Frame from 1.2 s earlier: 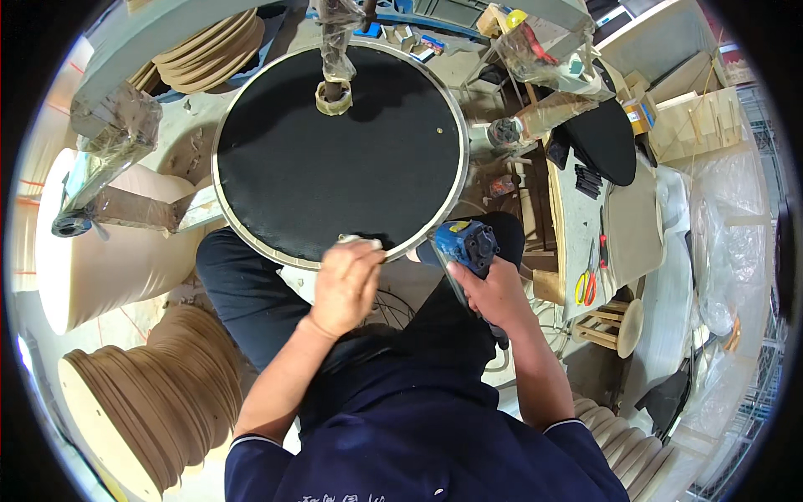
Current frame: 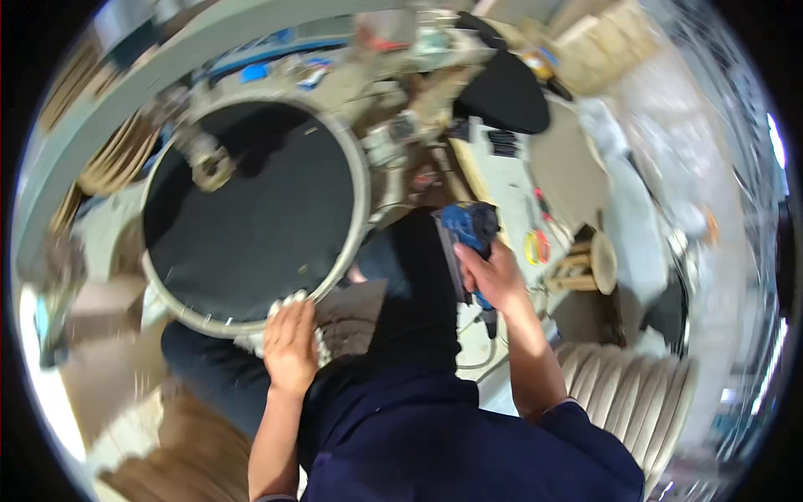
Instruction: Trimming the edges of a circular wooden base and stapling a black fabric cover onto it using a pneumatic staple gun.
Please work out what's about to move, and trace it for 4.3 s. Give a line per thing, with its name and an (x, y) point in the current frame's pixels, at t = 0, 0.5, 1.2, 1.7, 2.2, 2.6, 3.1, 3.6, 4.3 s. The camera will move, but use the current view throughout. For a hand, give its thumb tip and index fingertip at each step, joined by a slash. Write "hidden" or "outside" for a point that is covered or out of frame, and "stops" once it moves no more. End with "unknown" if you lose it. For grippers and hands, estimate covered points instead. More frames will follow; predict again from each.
blue pneumatic staple gun: (472, 241) (510, 206) stops
left hand: (308, 330)/(308, 303) (303, 333)/(306, 308) (280, 333)/(274, 314) (360, 401)/(368, 376) (358, 401)/(365, 374) (346, 394)/(353, 371) (169, 268)/(159, 256) (189, 248)/(171, 235) (182, 249)/(169, 235)
right hand: (458, 247)/(463, 255) (508, 224)/(518, 205) (430, 238)/(434, 219) (379, 389)/(365, 372) (366, 391)/(356, 371) (369, 386)/(359, 371) (364, 215)/(363, 209) (338, 142)/(348, 127) (345, 108)/(355, 115)

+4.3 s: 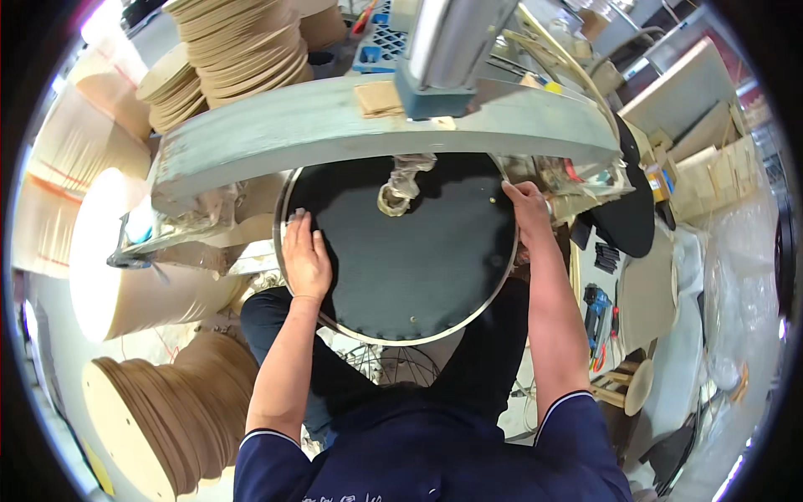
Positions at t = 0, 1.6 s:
round wooden base with black fabric cover: (399, 238) (587, 314)
left hand: (314, 235)/(305, 216) (447, 209)/(463, 209)
right hand: (502, 183)/(504, 189) (627, 409)/(625, 384)

